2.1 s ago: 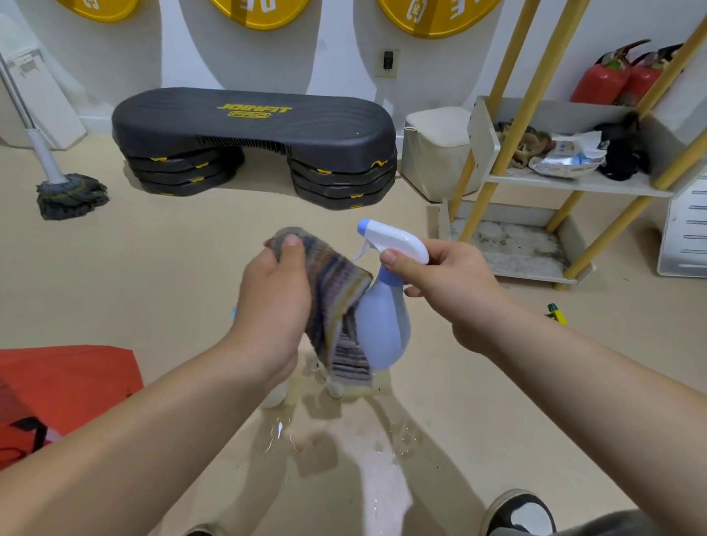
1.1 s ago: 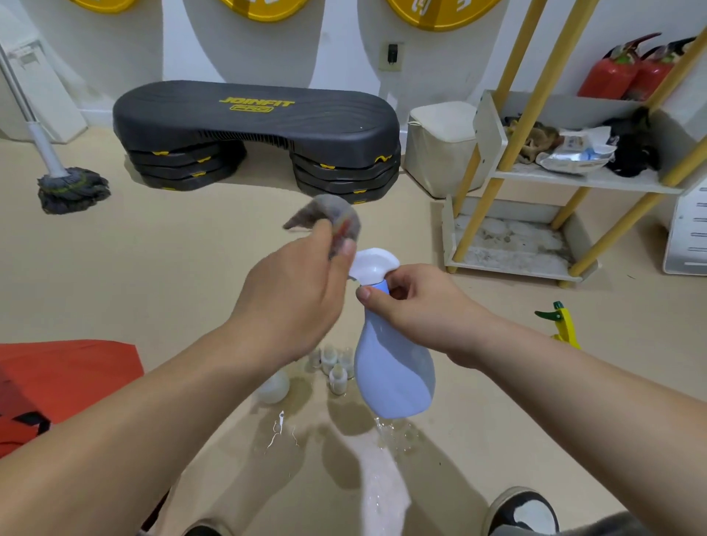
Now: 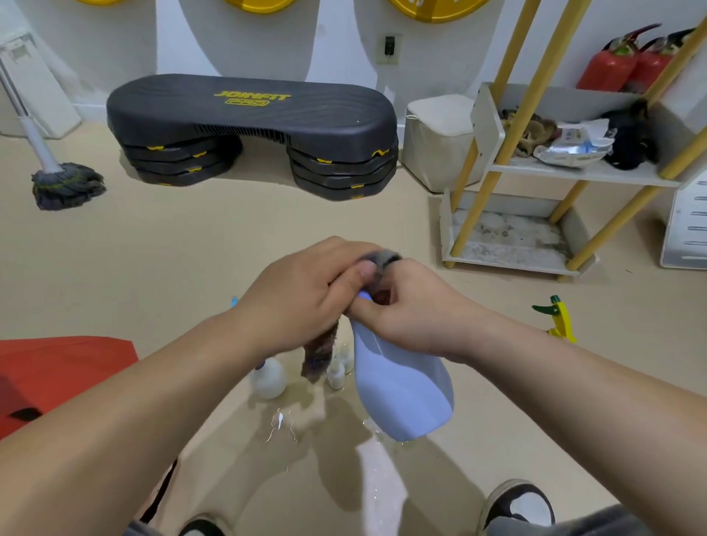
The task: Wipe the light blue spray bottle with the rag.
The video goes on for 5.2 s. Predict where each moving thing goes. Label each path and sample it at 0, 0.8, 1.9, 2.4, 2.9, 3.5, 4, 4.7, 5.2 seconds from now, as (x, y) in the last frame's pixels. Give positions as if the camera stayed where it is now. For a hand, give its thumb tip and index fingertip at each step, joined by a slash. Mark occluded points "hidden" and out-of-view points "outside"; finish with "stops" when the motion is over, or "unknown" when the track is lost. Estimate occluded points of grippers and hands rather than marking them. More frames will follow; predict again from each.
light blue spray bottle: (400, 374) (381, 352) (392, 322) (389, 322) (371, 345) (361, 315) (366, 334) (400, 266) (358, 344)
striped gray rag: (323, 345) (326, 306) (333, 330) (307, 372) (392, 268) (351, 265) (372, 291) (388, 311) (379, 293)
left hand: (365, 264)/(378, 273) (306, 219)/(323, 253) (321, 238)/(327, 274) (339, 252)/(345, 288) (379, 260)/(400, 257) (374, 255)/(384, 275) (388, 293)/(396, 277) (390, 317)/(371, 259) (388, 280)/(376, 265)
right hand: (348, 300)/(374, 314) (353, 262)/(366, 297) (387, 247)/(391, 274) (392, 253)/(394, 266) (385, 267)/(370, 269) (381, 240)/(372, 237) (385, 246)/(378, 247) (418, 229)/(414, 232) (371, 243)/(390, 264)

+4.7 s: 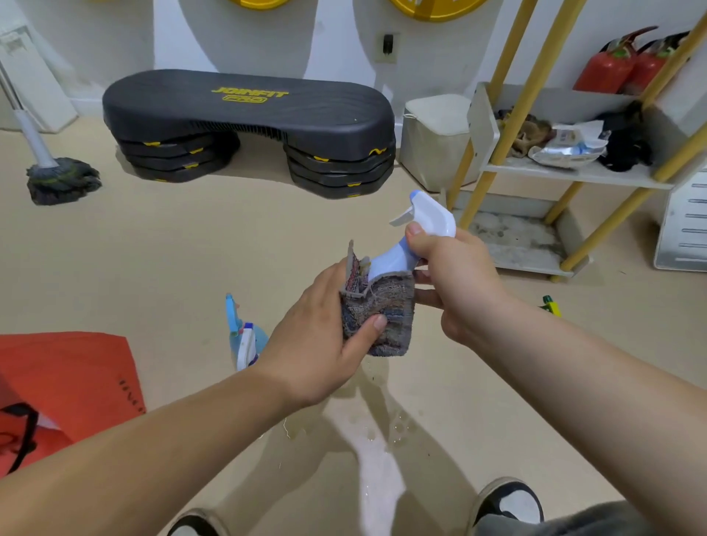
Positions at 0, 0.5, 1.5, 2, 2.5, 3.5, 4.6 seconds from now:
light blue spray bottle: (391, 265) (347, 341) (373, 340) (365, 317) (343, 337) (402, 289) (435, 324)
striped gray rag: (378, 309) (369, 292) (370, 285) (333, 291) (360, 290) (371, 332) (378, 345)
left hand: (379, 315)/(362, 257) (378, 279)/(366, 264) (380, 272)/(378, 266) (345, 283)/(353, 307) (356, 272)/(391, 279) (373, 298)/(386, 321) (401, 304)/(402, 333)
right hand: (409, 228)/(405, 231) (360, 241)/(380, 262) (367, 240)/(389, 269) (388, 234)/(397, 273) (375, 234)/(368, 257) (420, 202)/(424, 250) (431, 247)/(448, 281)

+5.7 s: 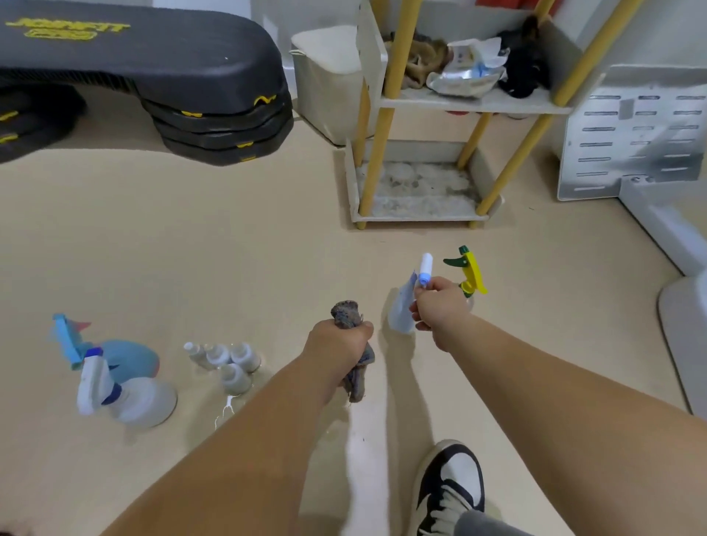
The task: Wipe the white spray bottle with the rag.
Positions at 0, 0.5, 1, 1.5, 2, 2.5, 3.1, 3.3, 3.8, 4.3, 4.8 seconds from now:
light blue spray bottle: (407, 301) (407, 323) stops
striped gray rag: (355, 348) (375, 337) (265, 330) (6, 437) outside (8, 438) outside outside outside outside (196, 280)
white spray bottle with dark blue trigger: (130, 397) (130, 397) (130, 397) (130, 397) (130, 397) (104, 403) (115, 397) (96, 383) (143, 312) (264, 339) (289, 404)
left hand: (366, 331)/(363, 353) (388, 318)/(390, 344) (277, 338)/(263, 315) outside outside (24, 384)/(14, 399) (21, 389)/(5, 400) (3, 397)/outside outside/(7, 248) outside (195, 281)/(194, 260)
right hand: (420, 283)/(415, 289) (405, 330)/(414, 348) (263, 298)/(256, 330) (87, 365)/(100, 404) (107, 402)/(121, 401) (84, 396)/(112, 398) (106, 367)/(130, 376) (63, 351)/(111, 362) (47, 245)/(118, 201) (213, 288)/(221, 285) (224, 328)/(217, 330)

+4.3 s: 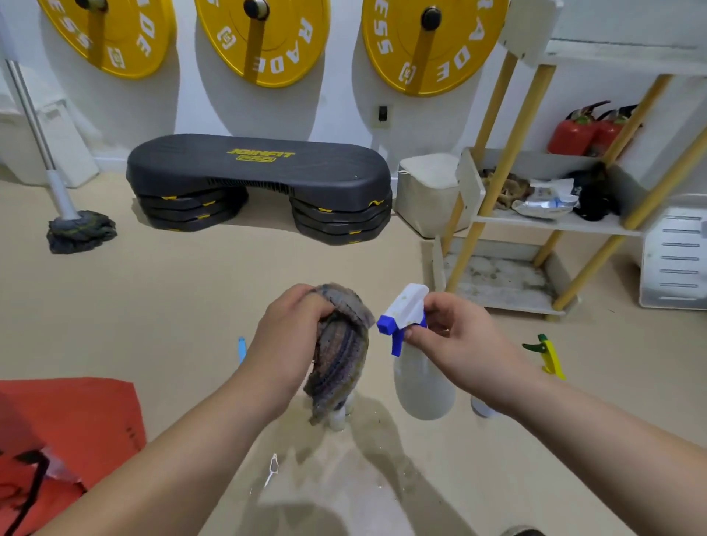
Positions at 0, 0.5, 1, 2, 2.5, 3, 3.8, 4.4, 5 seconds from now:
striped gray rag: (338, 351) (407, 322) (370, 346) (350, 311) (311, 316) (337, 314) (336, 323) (344, 312) (333, 310)
white spray bottle with dark blue trigger: (420, 365) (429, 410) (439, 381) (400, 402) (409, 390) (400, 394) (402, 388) (380, 382) (364, 363)
left hand: (334, 307)/(343, 311) (409, 322)/(404, 312) (361, 313)/(370, 343) (354, 313)/(356, 291) (297, 286)/(310, 285) (343, 303)/(353, 290) (344, 301)/(348, 301) (352, 304)/(351, 296) (347, 300)/(355, 299)
right hand: (404, 328)/(405, 328) (396, 354)/(398, 353) (400, 329)/(417, 333) (342, 332)/(353, 337) (345, 329)/(372, 334) (345, 334)/(351, 334) (345, 342)/(366, 335) (348, 329)/(361, 331) (375, 309)/(359, 307)

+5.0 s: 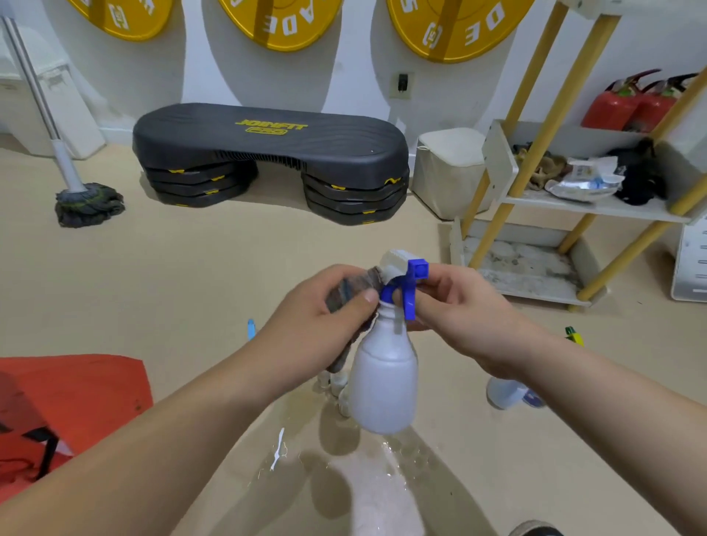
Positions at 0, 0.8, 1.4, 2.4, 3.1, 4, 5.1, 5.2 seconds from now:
striped gray rag: (352, 298) (345, 298) (363, 282) (378, 307) (404, 351) (420, 364) (412, 372) (408, 382)
white spray bottle with dark blue trigger: (384, 356) (397, 345) (387, 359) (404, 341) (399, 300) (399, 302) (408, 309) (406, 310)
left hand: (369, 288)/(377, 286) (333, 260)/(344, 268) (359, 285)/(369, 268) (380, 269)/(396, 285) (403, 292)/(402, 304) (412, 310)/(411, 314) (400, 325)/(381, 289) (404, 315)/(390, 284)
right hand: (399, 297)/(381, 295) (414, 266)/(405, 285) (421, 252)/(403, 282) (425, 262)/(427, 286) (406, 242)/(405, 257) (406, 261)/(402, 273) (441, 248)/(431, 248) (432, 250)/(424, 253)

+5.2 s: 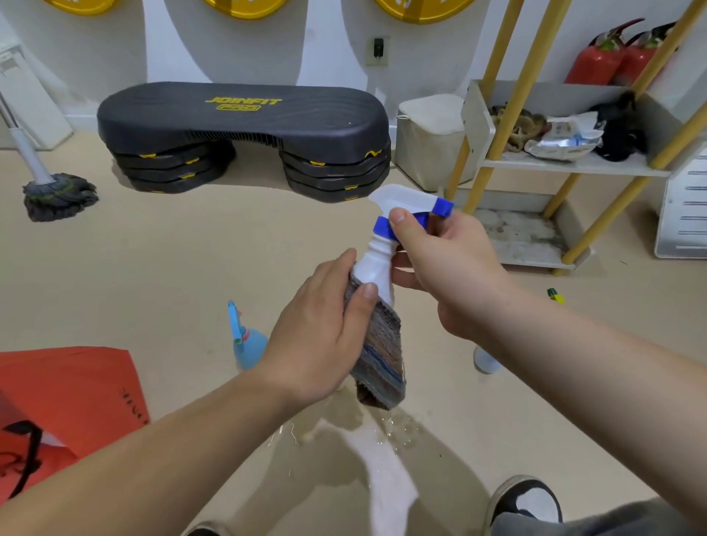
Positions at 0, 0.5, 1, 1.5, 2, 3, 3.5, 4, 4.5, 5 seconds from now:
striped gray rag: (378, 348) (368, 352) (377, 346) (371, 373) (375, 316) (348, 331) (346, 354) (341, 353) (362, 354) (354, 336)
white spray bottle with dark blue trigger: (374, 276) (370, 277) (391, 279) (371, 283) (383, 264) (345, 272) (357, 290) (375, 302) (373, 296) (373, 273)
left hand: (369, 280)/(358, 251) (367, 287)/(351, 248) (347, 287)/(352, 314) (356, 273)/(368, 271) (344, 265)/(368, 297) (330, 251)/(349, 261) (339, 238)/(363, 259) (316, 241)/(350, 237) (339, 245)/(356, 222) (321, 261)/(340, 296)
right hand: (397, 213)/(389, 216) (395, 210)/(386, 213) (441, 206)/(434, 207) (382, 231)/(371, 232) (418, 209)/(408, 209) (349, 247)/(346, 244) (350, 240)/(341, 249) (363, 233)/(368, 240) (363, 237)/(361, 245) (364, 226)/(369, 241)

